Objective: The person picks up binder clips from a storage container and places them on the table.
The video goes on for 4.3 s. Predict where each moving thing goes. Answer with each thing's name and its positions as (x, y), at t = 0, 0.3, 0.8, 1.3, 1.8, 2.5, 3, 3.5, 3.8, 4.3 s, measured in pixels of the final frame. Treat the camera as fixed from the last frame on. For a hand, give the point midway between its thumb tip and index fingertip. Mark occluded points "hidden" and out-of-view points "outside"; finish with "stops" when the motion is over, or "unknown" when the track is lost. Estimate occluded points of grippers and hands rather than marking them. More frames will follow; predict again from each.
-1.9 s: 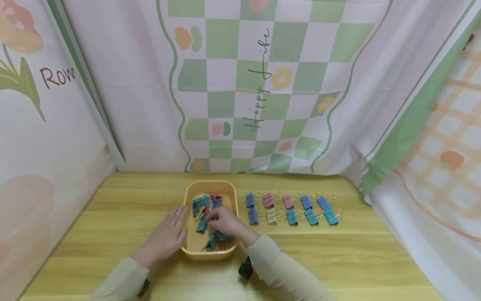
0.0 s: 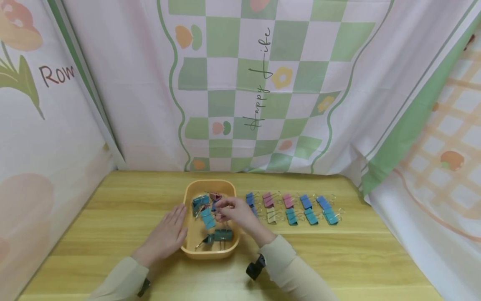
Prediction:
teal binder clip: (207, 218) (217, 214) (237, 211) (251, 218) (255, 229) (256, 234) stops
right hand: (227, 208) (238, 204) (258, 201) (270, 208) (272, 218) (272, 221) (274, 217) (269, 198) (259, 189) (242, 187)

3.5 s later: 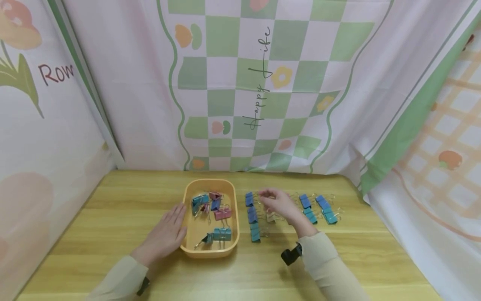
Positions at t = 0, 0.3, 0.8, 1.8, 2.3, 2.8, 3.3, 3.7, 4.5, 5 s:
blue binder clip: (216, 204) (216, 204) (216, 204) (216, 204) (216, 204) (217, 205) (220, 204) (222, 205) (236, 207) (251, 209)
right hand: (268, 197) (258, 189) (242, 186) (229, 195) (227, 196) (225, 194) (227, 190) (230, 191) (247, 193) (261, 194)

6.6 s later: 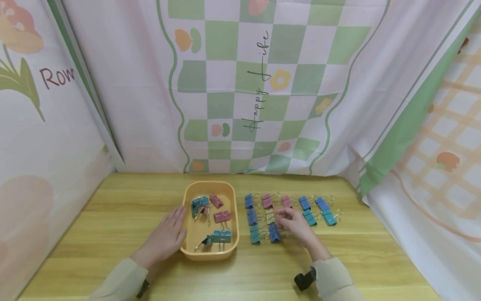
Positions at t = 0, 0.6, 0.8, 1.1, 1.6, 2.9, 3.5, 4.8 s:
right hand: (286, 216) (289, 218) (291, 216) (294, 206) (280, 195) (237, 207) (230, 211) (228, 200)

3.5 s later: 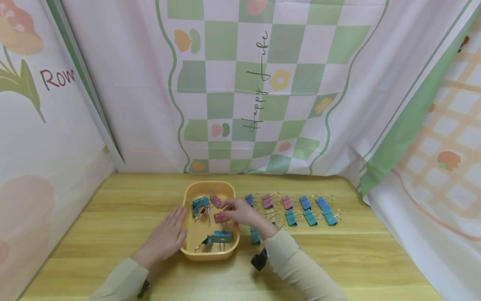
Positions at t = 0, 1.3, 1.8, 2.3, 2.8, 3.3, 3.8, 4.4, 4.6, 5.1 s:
pink binder clip: (221, 217) (220, 218) (218, 217) (226, 217) (233, 214) (247, 212) (264, 212) (282, 219) (289, 221) (295, 227)
right hand: (230, 212) (229, 200) (229, 200) (232, 199) (242, 196) (258, 194) (276, 192) (296, 195) (301, 198) (310, 203)

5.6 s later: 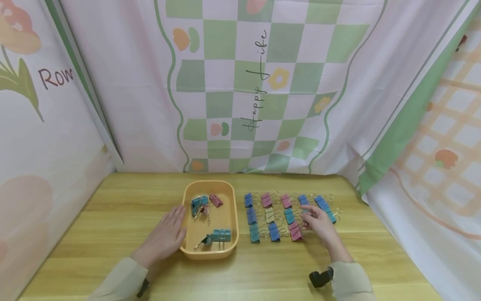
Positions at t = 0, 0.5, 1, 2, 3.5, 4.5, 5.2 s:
right hand: (312, 210) (313, 213) (316, 200) (272, 180) (217, 205) (211, 210) (211, 214)

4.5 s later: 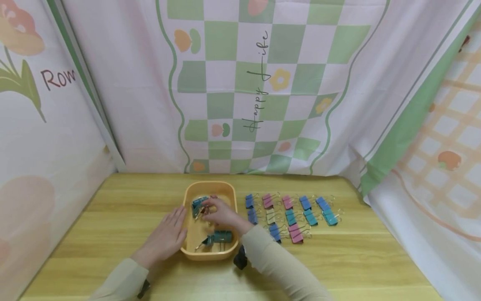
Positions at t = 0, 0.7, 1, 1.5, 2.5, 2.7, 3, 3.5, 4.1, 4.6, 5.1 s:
pink binder clip: (205, 211) (207, 209) (207, 207) (213, 204) (229, 197) (233, 196) (240, 194) (254, 193) (273, 195) (290, 198) (304, 203)
right hand: (212, 210) (211, 214) (211, 210) (215, 204) (237, 190) (242, 189) (249, 186) (265, 186) (286, 186) (302, 191) (315, 197)

